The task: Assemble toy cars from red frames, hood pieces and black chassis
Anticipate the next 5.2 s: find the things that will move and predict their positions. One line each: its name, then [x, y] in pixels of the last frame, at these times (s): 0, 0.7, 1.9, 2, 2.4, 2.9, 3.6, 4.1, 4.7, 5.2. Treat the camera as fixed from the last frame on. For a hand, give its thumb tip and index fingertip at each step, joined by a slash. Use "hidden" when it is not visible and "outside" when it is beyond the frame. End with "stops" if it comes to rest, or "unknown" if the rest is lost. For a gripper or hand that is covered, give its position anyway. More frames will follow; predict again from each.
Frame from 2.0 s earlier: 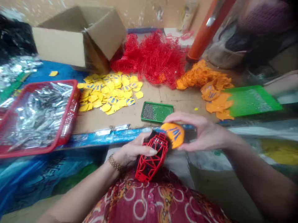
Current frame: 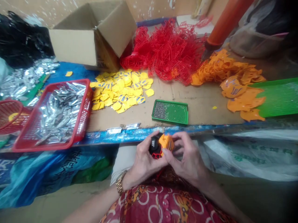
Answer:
orange hood piece with blue decal: [166, 142] [175, 144] [178, 143] [177, 143] [176, 144] [177, 145] [176, 147] [176, 148] [177, 149] [180, 151]
red toy car frame: [157, 154] [162, 152] hidden hidden hidden hidden [172, 150] [173, 151] [174, 151] [177, 153]
black toy car chassis: [155, 145] [160, 143] [165, 144] [166, 144] [166, 146] [168, 150] [167, 151] [170, 152] [171, 153] [173, 157]
left hand: [168, 156]/[159, 133] [167, 152]/[163, 128] [166, 149]/[168, 129] [166, 148]/[169, 130] [167, 150]/[169, 132] [174, 158]/[170, 134] [174, 163]/[171, 134] [177, 166]/[172, 136] [178, 165]/[174, 136] [177, 170]/[174, 137]
right hand: [163, 149]/[170, 139] [177, 152]/[176, 134] [176, 154]/[175, 133] [175, 155]/[176, 134] [172, 158]/[175, 135] [172, 159]/[177, 136] [173, 161]/[178, 139] [173, 163]/[180, 140] stops

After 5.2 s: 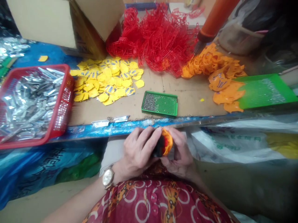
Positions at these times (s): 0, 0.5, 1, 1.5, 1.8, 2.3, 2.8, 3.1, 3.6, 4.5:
orange hood piece with blue decal: [168, 141] [169, 143] [165, 142] [168, 137] [168, 136] [175, 116] [172, 96] [170, 103] [172, 112] [178, 114]
red toy car frame: [165, 144] [167, 145] [156, 155] [159, 163] [157, 164] [165, 143] [161, 124] [155, 119] [161, 122] [169, 129]
black toy car chassis: [159, 147] [160, 149] [155, 143] [152, 148] [149, 146] [108, 114] [124, 94] stops
left hand: [164, 159]/[162, 128] [166, 163]/[163, 130] [168, 157]/[162, 128] [161, 157]/[159, 129] [160, 151]/[153, 125] [108, 102]/[107, 94] unknown
right hand: [159, 155]/[169, 131] [159, 161]/[168, 130] [160, 154]/[167, 126] [161, 146]/[165, 124] [160, 141]/[163, 124] [170, 118]/[168, 108] [169, 100]/[167, 90] [171, 105]/[164, 93] [165, 111]/[166, 93] [183, 110]/[171, 99]

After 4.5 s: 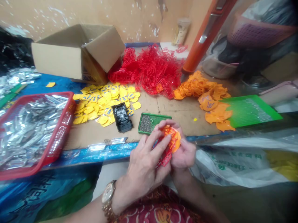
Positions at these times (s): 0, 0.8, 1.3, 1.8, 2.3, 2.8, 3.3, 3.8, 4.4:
orange hood piece with blue decal: [173, 138] [173, 140] [171, 140] [170, 142] [169, 141] [169, 140] [167, 141] [166, 140] [154, 142]
red toy car frame: [166, 154] [166, 159] [164, 160] [164, 160] [164, 159] [163, 158] [163, 154] [158, 161] [149, 171]
left hand: [168, 159]/[174, 138] [166, 165]/[171, 139] [163, 163]/[169, 139] [162, 164]/[169, 142] [164, 162]/[168, 141] [168, 157]/[170, 139] [166, 157]/[166, 142] [169, 155]/[169, 153] [148, 145]/[151, 153]
right hand: [178, 134]/[166, 123] [183, 132]/[168, 129] [181, 132]/[165, 130] [177, 134]/[163, 133] [179, 135]/[162, 131] [183, 135]/[169, 128] [175, 135]/[168, 129] [181, 136]/[168, 124] [159, 149]/[156, 140]

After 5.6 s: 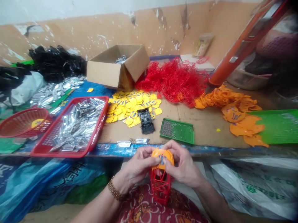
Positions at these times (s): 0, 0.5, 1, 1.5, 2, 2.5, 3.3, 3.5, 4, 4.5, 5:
orange hood piece with blue decal: [162, 158] [151, 161] [153, 158] [154, 155] [169, 146] stops
red toy car frame: [161, 183] [158, 181] [155, 178] [153, 175] [169, 164] stops
orange electric screwdriver: [242, 42] [242, 42] [242, 50] [263, 56] [234, 79] [221, 81] stops
left hand: [163, 162]/[163, 157] [152, 161]/[154, 155] unknown
right hand: [161, 164]/[162, 155] [187, 131]/[187, 128] [233, 53]/[240, 46] [226, 81]/[211, 73] [197, 94]/[205, 87] [186, 93]/[195, 90] [187, 96]/[196, 90] stops

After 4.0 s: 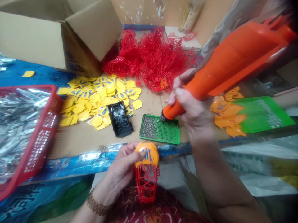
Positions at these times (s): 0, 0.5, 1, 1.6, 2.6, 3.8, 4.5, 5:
orange hood piece with blue decal: [147, 154] [147, 154] [147, 154] [147, 154] [147, 155] [158, 139] [156, 153] [157, 155]
red toy car frame: [147, 181] [147, 182] [147, 182] [147, 182] [147, 182] [147, 162] [149, 174] [150, 175]
left hand: [149, 154]/[147, 151] [150, 155]/[147, 150] [149, 153]/[147, 151] [149, 154]/[146, 151] [149, 154]/[146, 150] [168, 147]/[168, 142] [161, 156]/[158, 151] [162, 155]/[158, 152]

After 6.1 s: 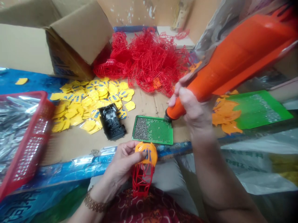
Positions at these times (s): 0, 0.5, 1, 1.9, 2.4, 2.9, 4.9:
red toy car frame: [143, 177] [145, 178] [145, 177] [148, 177] [149, 181] [149, 181] [149, 184]
left hand: [150, 152]/[148, 149] [152, 153]/[149, 150] [151, 152]/[148, 149] [152, 151]/[146, 147] [153, 152]/[148, 148] [154, 153]/[148, 149] [158, 157]/[149, 152]
right hand: [178, 87]/[183, 84] [177, 88]/[185, 82] [180, 87]/[189, 81] [221, 114]/[230, 97] [195, 129]/[199, 104] [176, 132]/[189, 106] [184, 137]/[181, 120]

